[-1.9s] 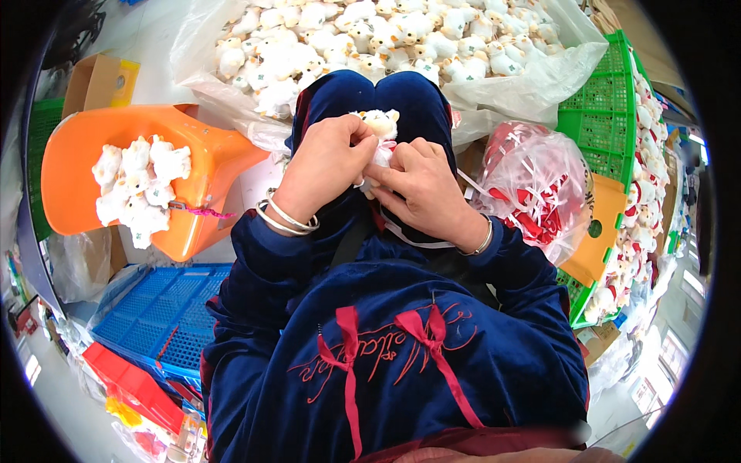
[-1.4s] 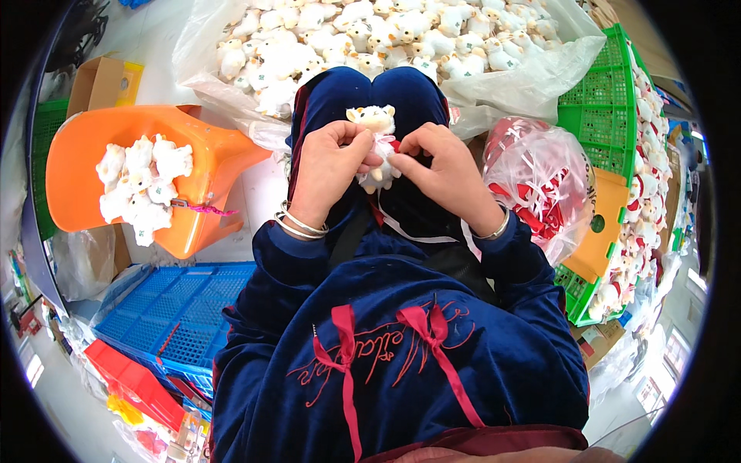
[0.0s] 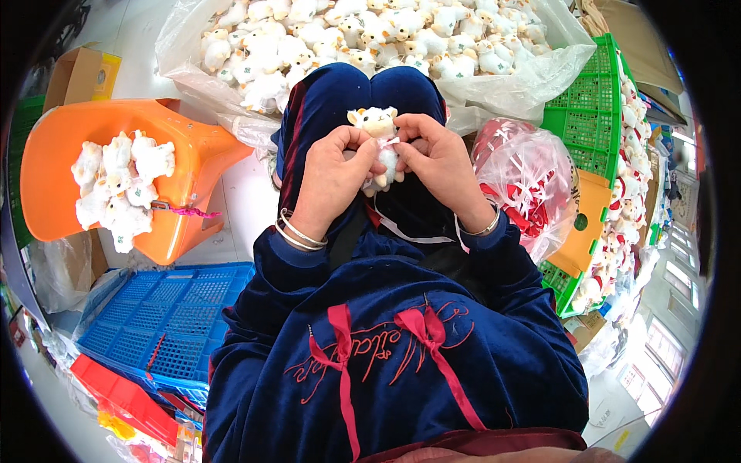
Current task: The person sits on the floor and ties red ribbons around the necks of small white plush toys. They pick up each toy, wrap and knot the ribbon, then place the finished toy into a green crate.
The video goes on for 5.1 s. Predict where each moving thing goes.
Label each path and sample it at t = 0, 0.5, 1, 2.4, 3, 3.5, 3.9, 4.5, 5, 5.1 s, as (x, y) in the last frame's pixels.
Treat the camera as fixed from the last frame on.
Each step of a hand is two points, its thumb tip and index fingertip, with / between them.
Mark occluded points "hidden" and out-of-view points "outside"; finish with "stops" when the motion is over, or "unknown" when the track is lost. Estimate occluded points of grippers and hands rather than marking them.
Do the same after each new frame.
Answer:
small white plush goat: (379, 146) (378, 147) (377, 148) (380, 148) (379, 148) (376, 145) (416, 134) hidden hidden hidden
red cape with white ribbon ties: (386, 142) (384, 144) (380, 145) (381, 147) (377, 142) (370, 146) (408, 139) hidden hidden hidden
left hand: (375, 141)/(373, 147) (371, 144)/(370, 148) (370, 148)/(370, 152) (380, 162)/(365, 152) (375, 145)/(363, 148) (387, 180)/(357, 136) (400, 188)/(389, 128) (365, 160)/(373, 138) (303, 132)/(310, 121) (289, 137)/(297, 129)
right hand: (398, 146)/(393, 128) (399, 144)/(397, 140) (392, 139)/(399, 146) (402, 132)/(402, 133) (390, 132)/(401, 140) (426, 133)/(417, 133) (411, 155)/(413, 126) (489, 166)/(480, 135) (394, 194)/(393, 193) (401, 180)/(400, 178)

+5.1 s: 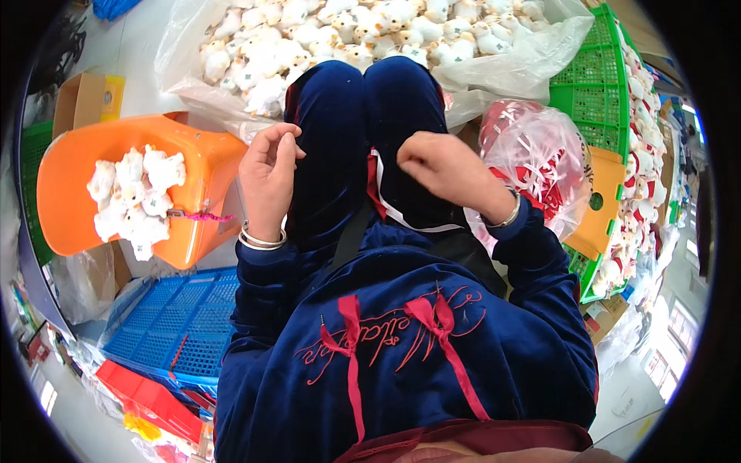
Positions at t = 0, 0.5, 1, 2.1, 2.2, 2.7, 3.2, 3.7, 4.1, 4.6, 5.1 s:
small white plush goat: (131, 169) (131, 169) (133, 175) (371, 207) (371, 207) (371, 207) (371, 207) (365, 211) (369, 205) (384, 213) (375, 203)
red cape with white ribbon ties: (374, 185) (374, 182) (399, 104) (398, 141) (398, 142) (398, 136) (378, 149) (309, 88) (306, 97) (367, 158) (401, 174)
left hand: (289, 138)/(296, 129) (243, 150)/(248, 143) (150, 188)/(125, 182) (357, 193)/(352, 177) (354, 165)/(356, 141) (369, 142)/(365, 142) (383, 151)/(395, 127) (299, 79)/(306, 82) (294, 75)/(304, 82) (375, 190)/(372, 181) (379, 218)/(381, 192)
right hand: (402, 170)/(402, 168) (388, 178)/(377, 173) (429, 109)/(427, 115) (424, 157)/(413, 151) (424, 161)/(412, 155) (428, 136)/(427, 135) (404, 158)/(402, 150) (382, 239)/(367, 211) (367, 246)/(348, 228) (382, 198)/(380, 196) (416, 121)/(394, 122)

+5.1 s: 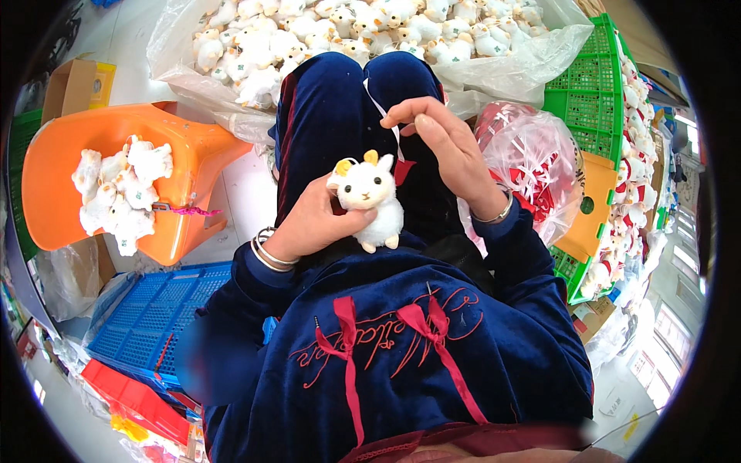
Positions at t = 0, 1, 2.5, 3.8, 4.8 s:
small white plush goat: (370, 200) (380, 197) (385, 190) (387, 196) (396, 186)
red cape with white ribbon ties: (399, 171) (355, 209) (382, 193) (384, 183) (393, 179)
left hand: (374, 216)/(376, 189) (382, 208)/(369, 199) (382, 197)/(368, 197) (393, 192)/(400, 181) (399, 185)/(401, 178)
right hand: (418, 118)/(394, 118) (404, 195)/(405, 190) (401, 197)/(401, 186) (379, 193)/(371, 184) (411, 162)/(414, 159)

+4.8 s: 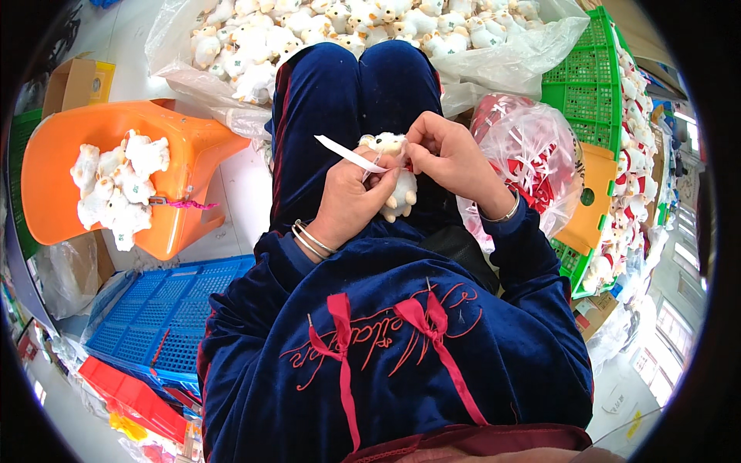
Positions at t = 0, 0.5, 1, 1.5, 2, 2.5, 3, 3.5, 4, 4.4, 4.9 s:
left hand: (395, 173)/(396, 166) (388, 187)/(389, 179) (390, 181)/(390, 175) (387, 171)/(378, 168) (383, 169)/(379, 161) (386, 167)/(379, 161) (387, 180)/(384, 174) (387, 179)/(382, 171) (382, 171)/(379, 165) (385, 174)/(384, 167) (388, 181)/(386, 176)
right hand: (406, 150)/(410, 147) (405, 140)/(400, 138) (389, 136)/(392, 130) (398, 132)/(405, 134) (425, 192)/(417, 195) (390, 163)/(398, 157) (414, 169)/(416, 167) (401, 178)/(398, 167) (399, 181)/(402, 186) (395, 166)/(402, 162) (407, 174)/(410, 166)

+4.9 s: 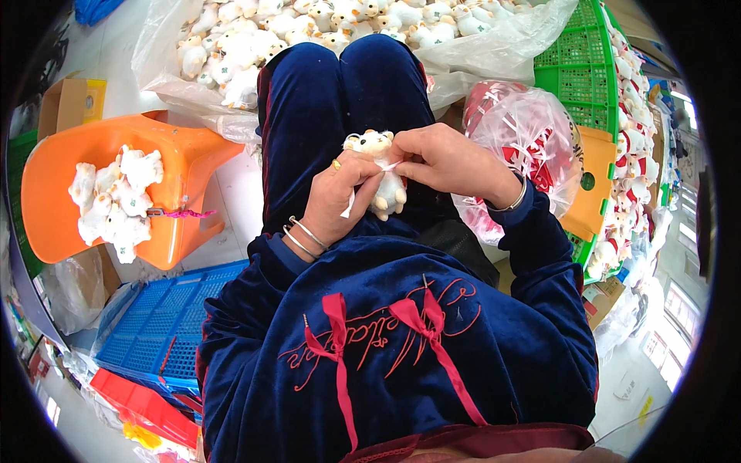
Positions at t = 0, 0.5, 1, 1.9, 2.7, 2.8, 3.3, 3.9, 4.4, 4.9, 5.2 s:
red cape with white ribbon ties: (384, 166) (382, 168) (377, 177) (383, 173) (386, 164) (387, 166) (400, 164) (403, 162) (398, 160) (398, 157) (400, 163)
left hand: (378, 177)/(375, 173) (376, 181)/(367, 179) (367, 184)/(362, 179) (383, 179)/(380, 176) (385, 174)/(383, 172) (390, 172)/(389, 165) (391, 171)/(394, 164) (391, 173)/(391, 165) (393, 165)/(396, 163) (393, 167)/(396, 162) (396, 172)/(399, 166)
right hand: (397, 169)/(400, 160) (415, 135)/(433, 168) (382, 182)/(390, 165) (385, 176)/(387, 166) (395, 162)/(399, 168) (398, 159)/(401, 167) (421, 136)/(417, 162) (416, 160)/(418, 176) (406, 161)/(396, 166) (404, 159)/(402, 154) (405, 152)/(408, 149)

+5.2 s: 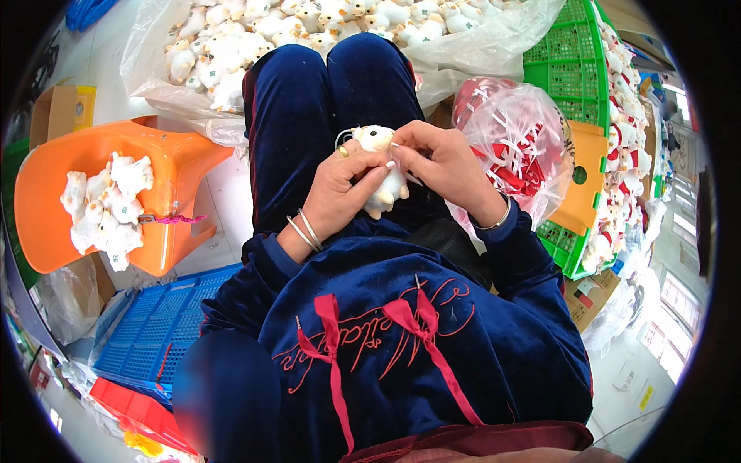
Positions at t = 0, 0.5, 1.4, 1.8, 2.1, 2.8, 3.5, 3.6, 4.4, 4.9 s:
right hand: (394, 151)/(397, 149) (390, 152)/(393, 150) (392, 165)/(396, 155) (400, 163)/(401, 154) (397, 171)/(400, 162) (399, 173)/(401, 162) (398, 170)/(398, 160) stops

